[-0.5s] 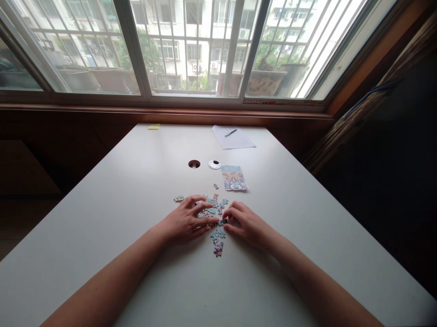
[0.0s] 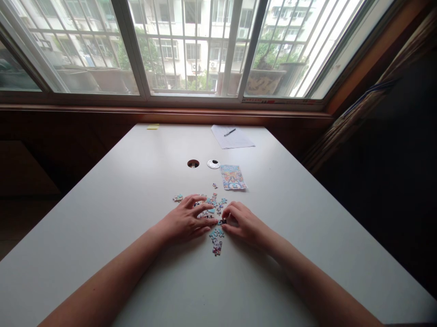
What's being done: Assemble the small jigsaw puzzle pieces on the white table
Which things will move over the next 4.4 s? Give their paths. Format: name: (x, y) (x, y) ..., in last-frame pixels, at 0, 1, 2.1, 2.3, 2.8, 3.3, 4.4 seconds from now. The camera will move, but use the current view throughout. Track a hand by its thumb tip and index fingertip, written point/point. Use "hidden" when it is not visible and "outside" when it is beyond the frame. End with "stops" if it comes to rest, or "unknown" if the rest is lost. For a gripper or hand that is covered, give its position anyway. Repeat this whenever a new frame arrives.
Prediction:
left hand: (208, 229)/(219, 224) (174, 185)/(182, 182) (184, 227)/(188, 222) (183, 225)/(186, 222) (182, 223)/(178, 222) (178, 211)/(176, 211) (180, 205)/(178, 207)
right hand: (225, 226)/(224, 219) (232, 218)/(230, 216) stops

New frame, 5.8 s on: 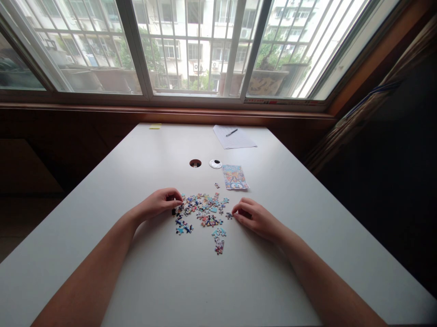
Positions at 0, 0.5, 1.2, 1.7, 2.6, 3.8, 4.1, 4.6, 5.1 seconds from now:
blue puzzle piece with black stripe: (189, 229) (189, 229) (189, 229) (192, 231) (197, 234) (205, 233) (207, 231) stops
left hand: (182, 203)/(181, 203) (183, 207)/(183, 208) (186, 223)/(186, 221) (187, 225)/(187, 213) (186, 224)/(185, 213) (196, 218)/(202, 218) (198, 220)/(208, 219) (200, 224)/(209, 223) (201, 225)/(210, 226)
right hand: (238, 216)/(234, 216) (238, 215)/(234, 216) (237, 215)/(234, 216) (227, 240)/(215, 236) (224, 242)/(213, 235) (228, 243)/(221, 243) (231, 239)/(223, 239) (227, 235)/(222, 234) (225, 233)/(221, 230)

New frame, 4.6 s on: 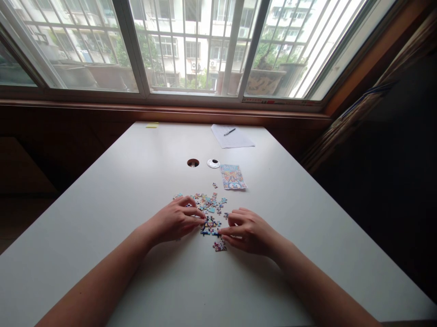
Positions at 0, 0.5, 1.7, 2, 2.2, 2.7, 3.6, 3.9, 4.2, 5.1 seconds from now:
left hand: (198, 226)/(207, 225) (199, 227)/(208, 227) (191, 219)/(200, 217) (189, 217)/(197, 214) (193, 221)/(204, 217) (196, 228)/(209, 225) (198, 230)/(209, 225) (203, 233)/(210, 226) stops
right hand: (225, 237)/(220, 235) (223, 234)/(219, 231) (224, 234)/(219, 226) stops

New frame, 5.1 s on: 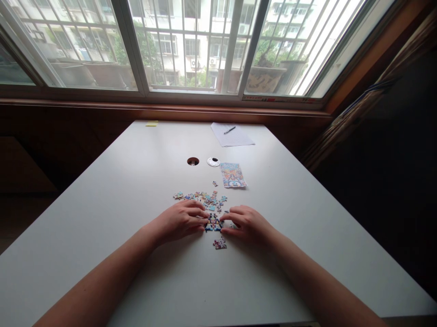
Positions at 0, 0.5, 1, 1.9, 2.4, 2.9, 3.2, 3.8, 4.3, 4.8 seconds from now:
left hand: (204, 229)/(211, 225) (203, 229)/(212, 226) (203, 229)/(211, 226) (205, 231)/(211, 225) (205, 233)/(211, 224) (207, 235)/(215, 230) stops

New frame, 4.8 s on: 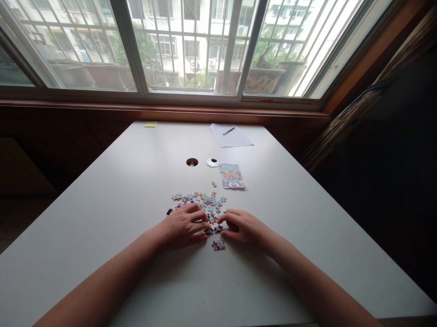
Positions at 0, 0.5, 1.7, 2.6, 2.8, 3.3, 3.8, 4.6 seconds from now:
blue puzzle piece with black stripe: (210, 231) (210, 231) (210, 232) (212, 232) (212, 233) (212, 230) (210, 228) (201, 234)
left hand: (208, 237)/(212, 229) (208, 236)/(212, 229) (208, 235)/(212, 229) (210, 232)/(209, 232) (211, 232)/(209, 233) (211, 232)/(208, 233) (211, 231)/(208, 229) (201, 230)/(201, 233)
right hand: (225, 232)/(219, 225) (225, 233)/(221, 229) (222, 230)/(222, 232) (221, 228)/(222, 231) (221, 228)/(222, 231) (218, 231)/(218, 229) (219, 228)/(219, 230) (220, 223)/(221, 225)

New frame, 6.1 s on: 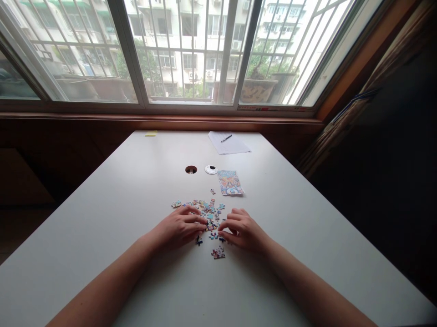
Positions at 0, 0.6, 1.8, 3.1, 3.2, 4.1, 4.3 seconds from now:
orange, white and black puzzle section: (212, 224) (212, 224) (212, 219) (211, 218) stops
left hand: (201, 233)/(208, 230) (201, 233)/(209, 230) (199, 229)/(207, 225) (203, 224)/(208, 225) (204, 223)/(208, 225) (206, 226)/(207, 223) (206, 227)/(207, 223)
right hand: (219, 233)/(221, 234) (221, 237)/(215, 236) (218, 233)/(211, 228) (215, 217)/(214, 217) (214, 223)/(214, 220) (212, 227)/(210, 225) (212, 227)/(211, 225)

